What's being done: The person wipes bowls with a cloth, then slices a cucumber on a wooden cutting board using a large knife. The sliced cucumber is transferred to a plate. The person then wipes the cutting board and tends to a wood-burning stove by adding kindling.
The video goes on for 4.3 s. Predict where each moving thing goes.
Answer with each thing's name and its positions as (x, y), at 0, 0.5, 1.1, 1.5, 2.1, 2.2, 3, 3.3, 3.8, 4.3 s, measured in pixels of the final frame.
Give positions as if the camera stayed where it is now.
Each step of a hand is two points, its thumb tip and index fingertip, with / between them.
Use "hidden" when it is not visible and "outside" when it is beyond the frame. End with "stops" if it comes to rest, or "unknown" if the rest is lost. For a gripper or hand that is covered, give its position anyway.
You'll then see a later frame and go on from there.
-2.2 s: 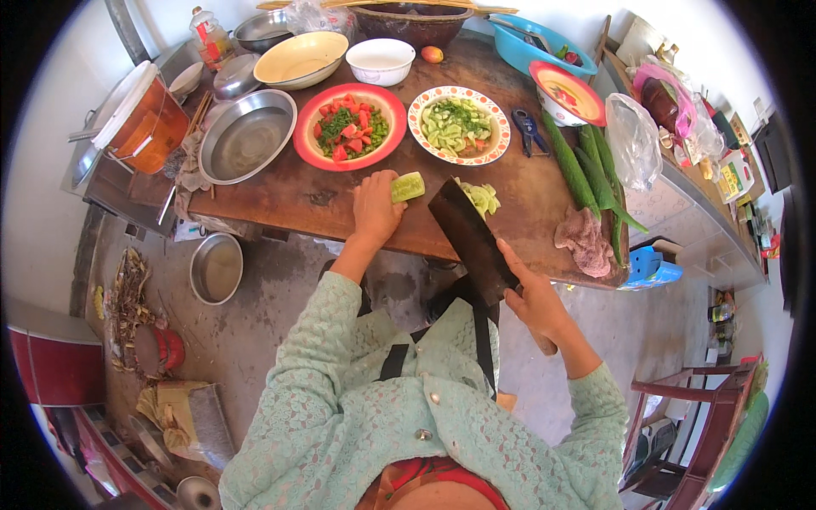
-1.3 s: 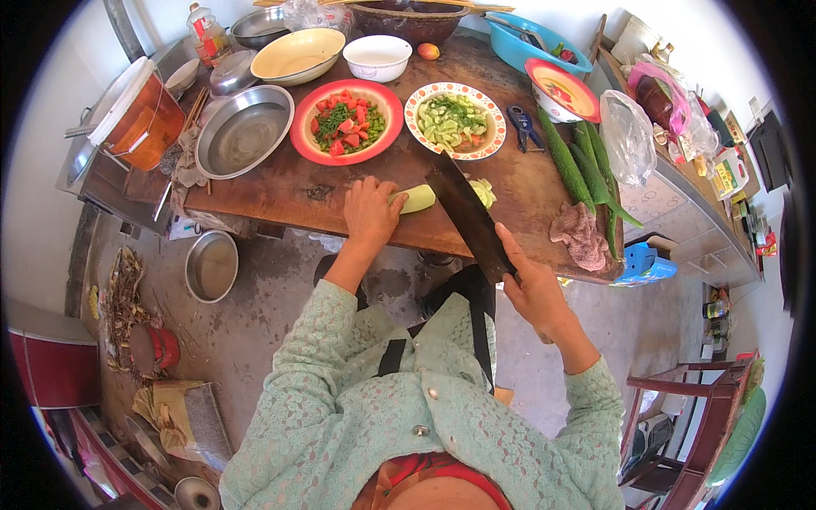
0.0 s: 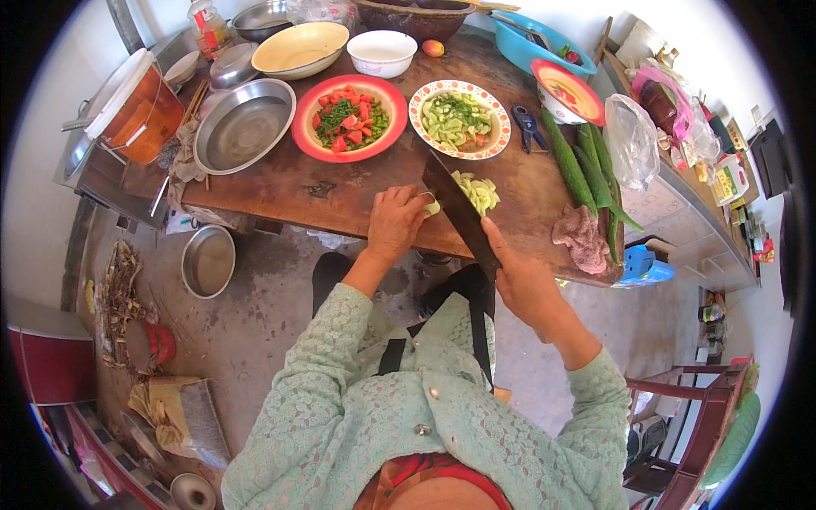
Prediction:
cleaver with wooden handle: (468, 226) (467, 224) (464, 224) (453, 218) (458, 224) (456, 225) (463, 220) (451, 222) (459, 218) (458, 219)
right hand: (505, 274)/(491, 217) (503, 279)/(486, 222) (495, 273)/(485, 216) (494, 267)/(473, 217) (496, 272)/(479, 219) (493, 271)/(478, 220) (498, 271)/(481, 213) (491, 269)/(470, 217) (498, 272)/(484, 210) (491, 272)/(480, 213)

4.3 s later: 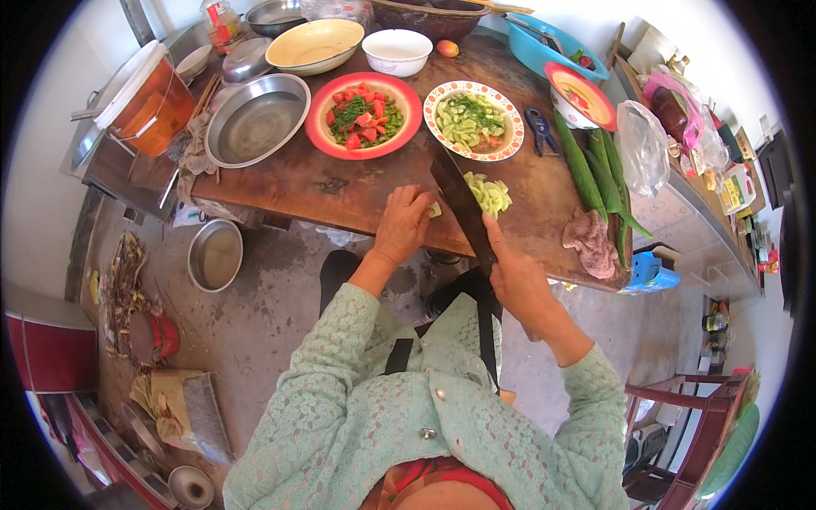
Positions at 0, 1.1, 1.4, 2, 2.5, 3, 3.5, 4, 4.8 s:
cleaver with wooden handle: (471, 221) (462, 216) (459, 220) (472, 226) (472, 223) (474, 216) (475, 212) (465, 213) (453, 212)
right hand: (501, 274)/(493, 215) (500, 258)/(479, 206) (501, 268)/(480, 210) (501, 265)/(491, 210) (505, 272)/(492, 216) (510, 263)/(494, 209) (514, 255)/(488, 208) (507, 253)/(481, 208) (491, 247)/(465, 202)

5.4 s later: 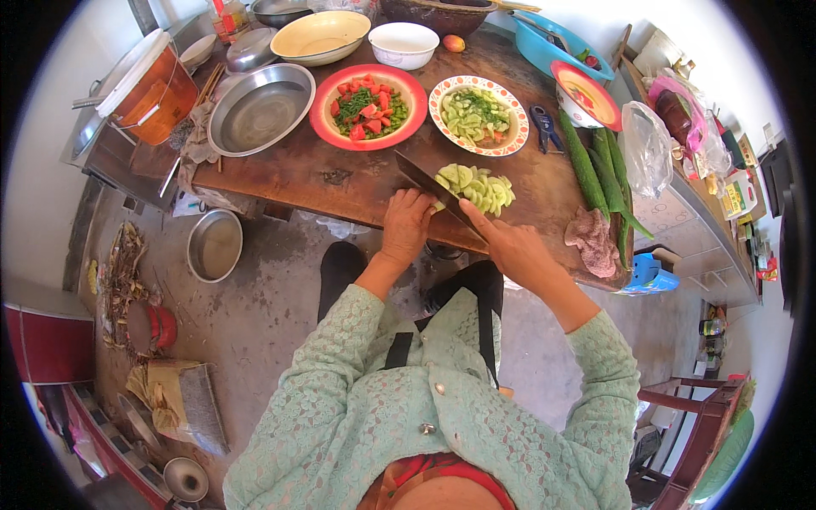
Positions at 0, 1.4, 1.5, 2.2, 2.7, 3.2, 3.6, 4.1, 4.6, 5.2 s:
cleaver with wooden handle: (453, 207) (442, 195) (447, 190) (435, 194) (433, 189) (432, 188) (422, 201) (431, 214) (471, 218) (510, 216)
left hand: (429, 210)/(433, 200) (426, 210)/(429, 204) (425, 211)/(428, 204) (421, 212)/(424, 208) (420, 213)/(423, 208) (419, 215)/(423, 208) (417, 217)/(420, 209) (416, 239)/(415, 229) (471, 242)/(478, 212) (442, 189)/(443, 171)
right hand: (493, 243)/(466, 201) (481, 229)/(455, 184) (485, 231)/(458, 185) (480, 232)/(448, 187) (472, 227)/(445, 182) (468, 222)/(444, 178) (464, 233)/(435, 191) (490, 233)/(481, 217) (507, 239)/(508, 237) (559, 258)/(558, 245)

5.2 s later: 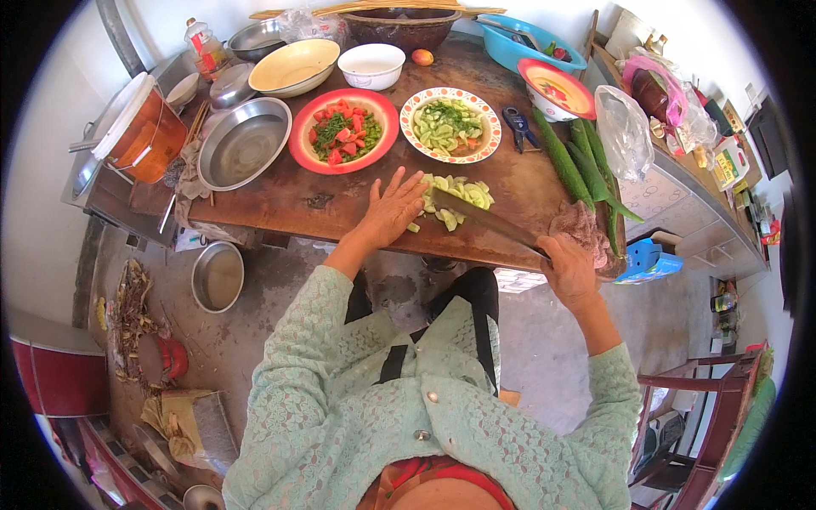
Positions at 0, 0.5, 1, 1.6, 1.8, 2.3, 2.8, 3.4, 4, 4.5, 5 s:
cleaver with wooden handle: (491, 221) (513, 229) (529, 227) (537, 224) stops
pile of cucumber slices: (455, 199) (458, 201) (459, 200) (459, 200) (459, 200) (459, 200) (444, 198) (425, 203) (389, 268) (383, 285) (367, 295)
white plate with orange-dotted rim: (450, 125) (450, 125) (450, 125) (449, 128) (454, 127) (425, 137) (294, 295) (398, 283) (392, 290) (382, 290) (366, 297)
left hand: (422, 202)/(423, 184) (465, 231)/(458, 192) (440, 186)/(432, 163) (420, 145)/(412, 144) (425, 141)/(420, 139) (369, 160)/(374, 145) (250, 322)/(251, 304) (356, 296)/(358, 284) (357, 305)/(359, 292) (346, 311)/(346, 297) (332, 321)/(331, 306)
right hand: (544, 256)/(541, 243) (520, 264)/(527, 251) (532, 256)/(537, 247) (538, 261)/(559, 228) (537, 259)/(558, 230) (537, 257)/(554, 234) (469, 194)/(488, 174) (431, 209)/(436, 188) (403, 257)/(410, 230) (386, 217)/(386, 204) (412, 253)/(403, 235)

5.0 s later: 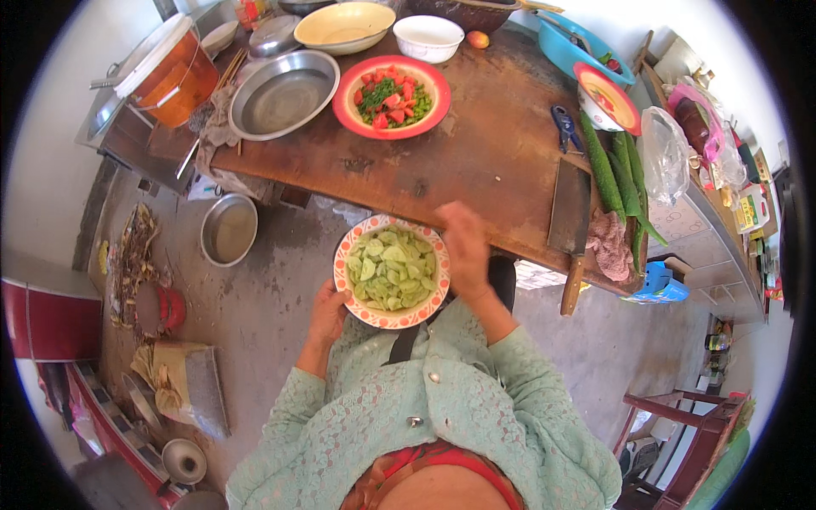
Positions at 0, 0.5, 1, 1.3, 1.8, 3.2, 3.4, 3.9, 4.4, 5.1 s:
pile of cucumber slices: (393, 269) (359, 271) (420, 207) (487, 142) (505, 120) stops
white plate with orange-dotted rim: (391, 272) (357, 275) (425, 209) (492, 141) (509, 120) stops
pink cloth: (609, 244) (609, 244) (609, 244) (609, 244) (609, 244) (638, 246) (615, 218) (495, 185) (461, 162) (441, 154)
left hand: (350, 290)/(351, 275) (316, 299)/(317, 283) (361, 234)/(364, 217) (443, 156)/(444, 140) (475, 129)/(472, 123) (434, 176)/(436, 170) (433, 176)/(435, 170) (442, 177)/(444, 170) (402, 218)/(404, 211) (382, 230)/(382, 222)
right hand: (449, 234)/(443, 214) (519, 200)/(511, 190) (508, 209)/(501, 207) (506, 215)/(497, 217) (501, 217)/(493, 219) (636, 251)/(644, 251) (610, 232)/(619, 228) (483, 205)/(502, 185) (448, 176)/(458, 162) (435, 166)/(438, 152)

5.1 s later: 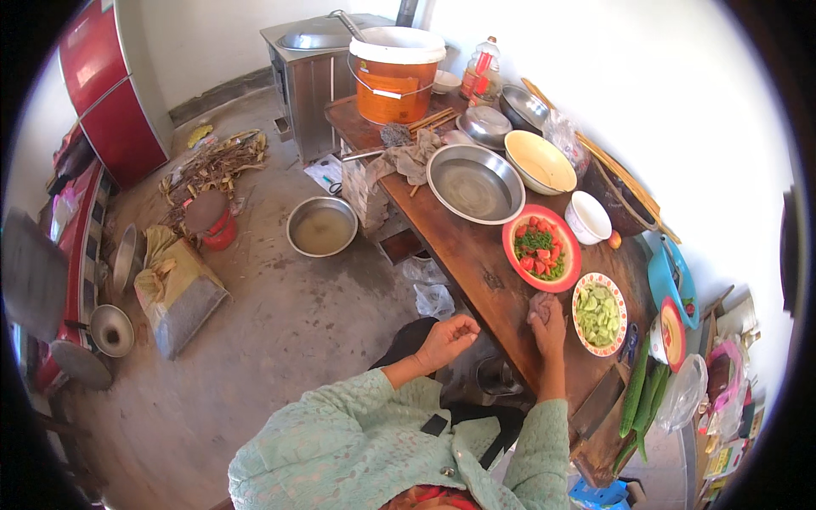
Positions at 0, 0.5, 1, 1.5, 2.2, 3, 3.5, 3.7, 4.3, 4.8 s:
pink cloth: (542, 310) (483, 273) (505, 333) (547, 358) (545, 304) (477, 255) (440, 260) (422, 278) (469, 332) (533, 318)
left hand: (473, 336)/(476, 331) (462, 328)/(464, 320) (456, 329)/(459, 320) (465, 336)/(471, 324) (471, 343)/(482, 328) (451, 316)/(456, 303) (429, 294)/(421, 275) (433, 294)/(411, 259) (453, 338)/(460, 308) (456, 280)/(459, 264)
right hand: (531, 315)/(539, 307) (472, 285)/(483, 265) (491, 346)/(500, 323) (534, 359)/(557, 347) (538, 302)/(550, 291) (471, 264)/(484, 241) (436, 267)/(439, 245) (433, 276)/(420, 268) (486, 320)/(476, 313) (513, 331)/(527, 312)

